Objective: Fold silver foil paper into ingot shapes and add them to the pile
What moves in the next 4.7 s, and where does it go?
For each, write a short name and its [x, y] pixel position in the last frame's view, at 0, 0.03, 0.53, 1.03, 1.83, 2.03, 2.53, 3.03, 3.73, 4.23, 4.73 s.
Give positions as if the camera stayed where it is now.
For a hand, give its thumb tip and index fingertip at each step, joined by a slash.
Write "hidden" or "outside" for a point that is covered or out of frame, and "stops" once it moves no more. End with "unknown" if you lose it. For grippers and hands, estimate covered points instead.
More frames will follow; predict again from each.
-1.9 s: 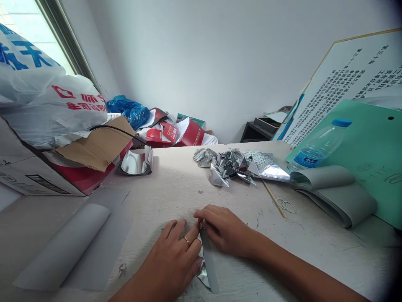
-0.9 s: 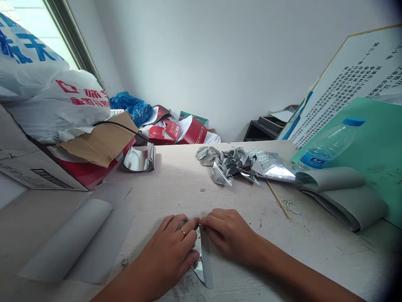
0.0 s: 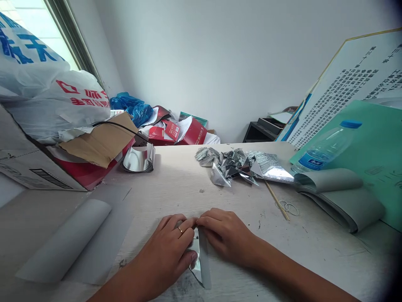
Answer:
folded silver foil paper ingot: [197, 253] [197, 253] [197, 250] [203, 256] [200, 245] [198, 241] [190, 232] [188, 229] [190, 230] [189, 233] [189, 235]
left hand: [191, 250]/[196, 242] [191, 250]/[196, 243] [189, 250]/[194, 243] [200, 251]/[198, 244] [198, 239]/[195, 232] [194, 235]/[194, 229] [187, 231]/[191, 221] [185, 232]/[187, 227] [185, 233]/[188, 227] [189, 244]/[193, 226] [190, 244]/[193, 228]
right hand: [205, 231]/[195, 227] [205, 231]/[194, 226] [207, 232]/[197, 226] [209, 217]/[202, 219] [207, 233]/[197, 223] [207, 250]/[198, 231] [202, 257]/[192, 234] [201, 248]/[201, 247] [205, 256]/[203, 260] [203, 255]/[197, 260] [205, 256]/[202, 263]

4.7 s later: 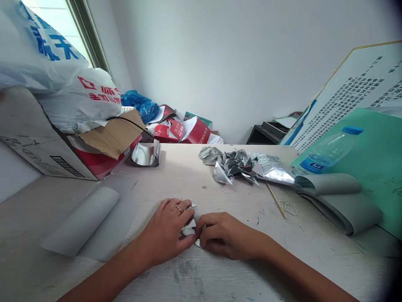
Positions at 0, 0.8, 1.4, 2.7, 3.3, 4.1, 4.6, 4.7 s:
right hand: [205, 244]/[202, 250] [205, 241]/[203, 244] [206, 240]/[205, 241] [205, 243]/[206, 244] [211, 252]/[217, 255] [221, 249]/[213, 259] [219, 241]/[204, 244] [218, 237]/[204, 237]

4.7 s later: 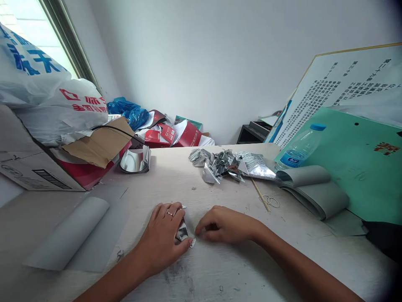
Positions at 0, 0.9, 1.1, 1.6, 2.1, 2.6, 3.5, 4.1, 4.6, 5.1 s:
folded silver foil paper ingot: [183, 230] [187, 224] [188, 223] [187, 214] stops
left hand: [186, 237]/[186, 220] [182, 239]/[189, 219] [183, 237]/[189, 219] [178, 224]/[178, 222] [174, 220]/[180, 225] [167, 222]/[173, 226] [163, 224]/[173, 228] [165, 227]/[175, 225] [163, 222]/[172, 226] [165, 222]/[175, 227]
right hand: [207, 236]/[194, 237] [197, 229]/[195, 217] [195, 232]/[194, 217] [197, 213]/[198, 210] [202, 205]/[199, 207] [203, 212]/[199, 213] [200, 214]/[198, 217] [202, 212]/[198, 216] [201, 214]/[197, 216] [198, 219]/[196, 220]

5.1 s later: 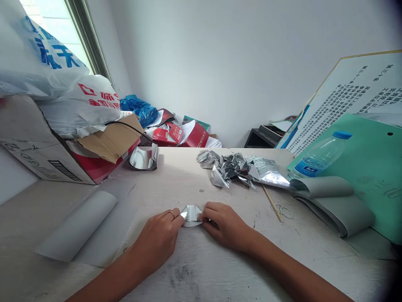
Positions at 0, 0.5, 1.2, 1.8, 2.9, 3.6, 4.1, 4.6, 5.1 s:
left hand: [171, 223]/[181, 228] [173, 220]/[179, 229] [172, 226]/[188, 227] [175, 222]/[183, 225] [177, 230]/[177, 234] [184, 215]/[177, 220] [183, 215]/[182, 213] [188, 228]/[184, 229] [191, 227]/[184, 234]
right hand: [205, 222]/[203, 223] [205, 222]/[203, 224] [205, 223]/[197, 224] [206, 221]/[205, 222] [205, 218]/[210, 224] [205, 210]/[210, 219] [202, 211]/[207, 215] [202, 216]/[203, 218] [195, 235]/[198, 231]

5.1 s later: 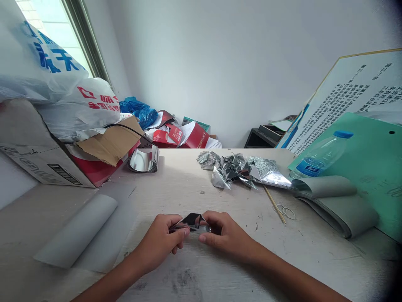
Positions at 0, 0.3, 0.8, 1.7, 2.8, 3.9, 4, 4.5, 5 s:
folded silver foil paper ingot: [193, 223] [196, 225] [196, 224] [194, 232] [194, 233] [196, 234] [199, 235] [203, 206] [224, 176]
left hand: [193, 230]/[186, 237] [195, 234]/[187, 246] [191, 228]/[190, 232] [191, 221]/[188, 223] [188, 218]/[173, 229] [187, 229]/[168, 227] [188, 232]/[170, 233] [177, 209]/[164, 218] [182, 221]/[172, 231]
right hand: [197, 238]/[200, 234] [199, 234]/[205, 241] [199, 232]/[200, 244] [201, 241]/[190, 226] [205, 222]/[224, 235] [209, 224]/[225, 240] [210, 221]/[225, 237] [214, 200]/[222, 217] [236, 178]/[243, 189]

